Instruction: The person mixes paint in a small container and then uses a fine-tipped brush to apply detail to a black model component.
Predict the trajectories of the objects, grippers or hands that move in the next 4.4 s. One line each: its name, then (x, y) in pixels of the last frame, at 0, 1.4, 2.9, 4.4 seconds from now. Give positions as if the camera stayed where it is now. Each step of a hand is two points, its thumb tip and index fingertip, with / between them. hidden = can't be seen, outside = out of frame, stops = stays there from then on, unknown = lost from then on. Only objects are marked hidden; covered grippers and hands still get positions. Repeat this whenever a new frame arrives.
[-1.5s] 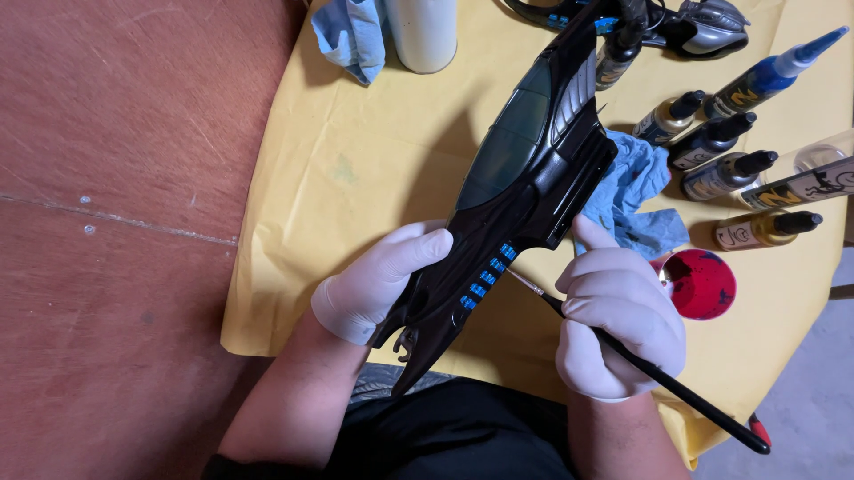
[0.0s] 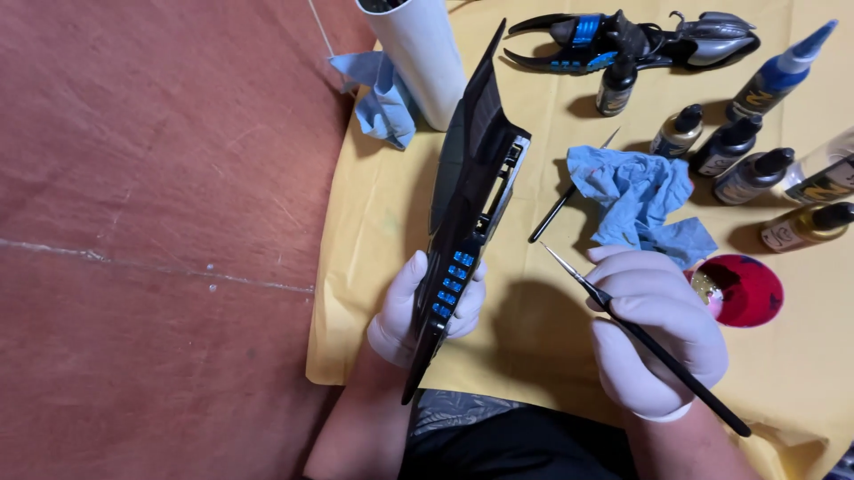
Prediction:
black model vehicle body with tinted canopy: (463, 211) (510, 224) (523, 231) (517, 219)
long black fine-tipped paintbrush: (640, 336) (789, 298) (613, 357) (634, 333)
left hand: (420, 256)/(482, 275) (475, 258)/(495, 249) (487, 256)/(510, 256) (464, 235)/(475, 268)
right hand: (600, 321)/(621, 311) (740, 289)/(753, 281) (572, 320)/(579, 316) (559, 296)/(560, 289)

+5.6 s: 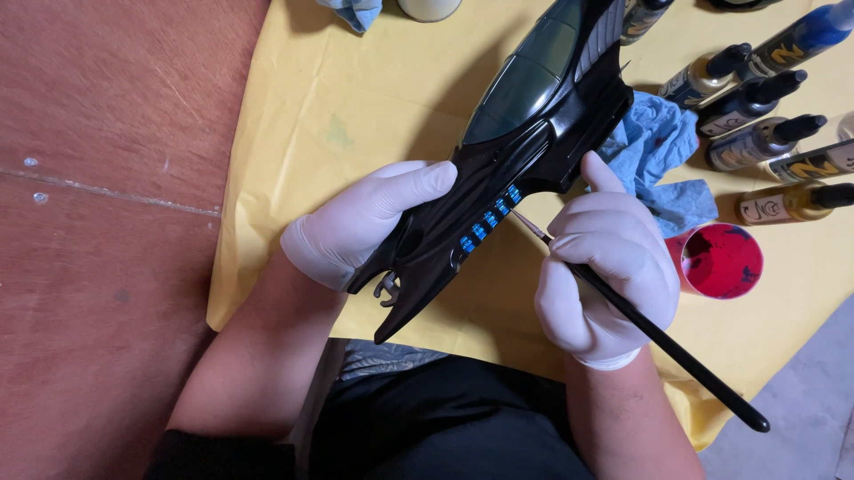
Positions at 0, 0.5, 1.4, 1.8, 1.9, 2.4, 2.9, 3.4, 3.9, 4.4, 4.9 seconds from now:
right hand: (565, 244)/(560, 251) (563, 246)/(559, 253) (562, 248)/(559, 256) (562, 248)/(560, 256) (562, 248)/(561, 255) (561, 248)/(558, 256) (559, 260)/(561, 262) (556, 254)/(550, 261) (551, 256)/(550, 263) stops

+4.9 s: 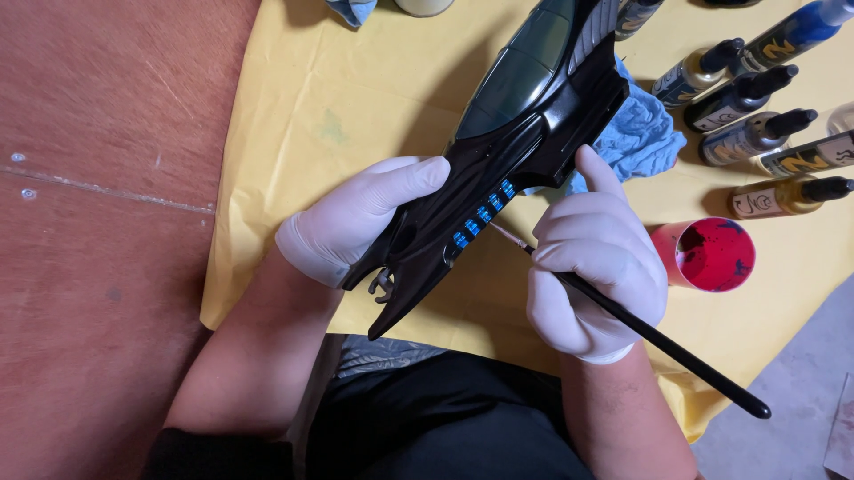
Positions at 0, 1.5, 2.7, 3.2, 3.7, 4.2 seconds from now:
black model vehicle body with tinted canopy: (500, 152) (480, 138) (499, 144) (494, 144) (500, 150) (500, 147)
long black fine-tipped paintbrush: (623, 315) (793, 272) (646, 304) (627, 311) (610, 336) (603, 330)
left hand: (447, 161)/(466, 204) (422, 165)/(427, 203) (441, 158)/(466, 196) stops
right hand: (545, 255)/(543, 260) (731, 249)/(743, 246) (582, 277)/(601, 271) (560, 282)/(574, 272) (544, 283)/(553, 283) (539, 272)/(547, 277)

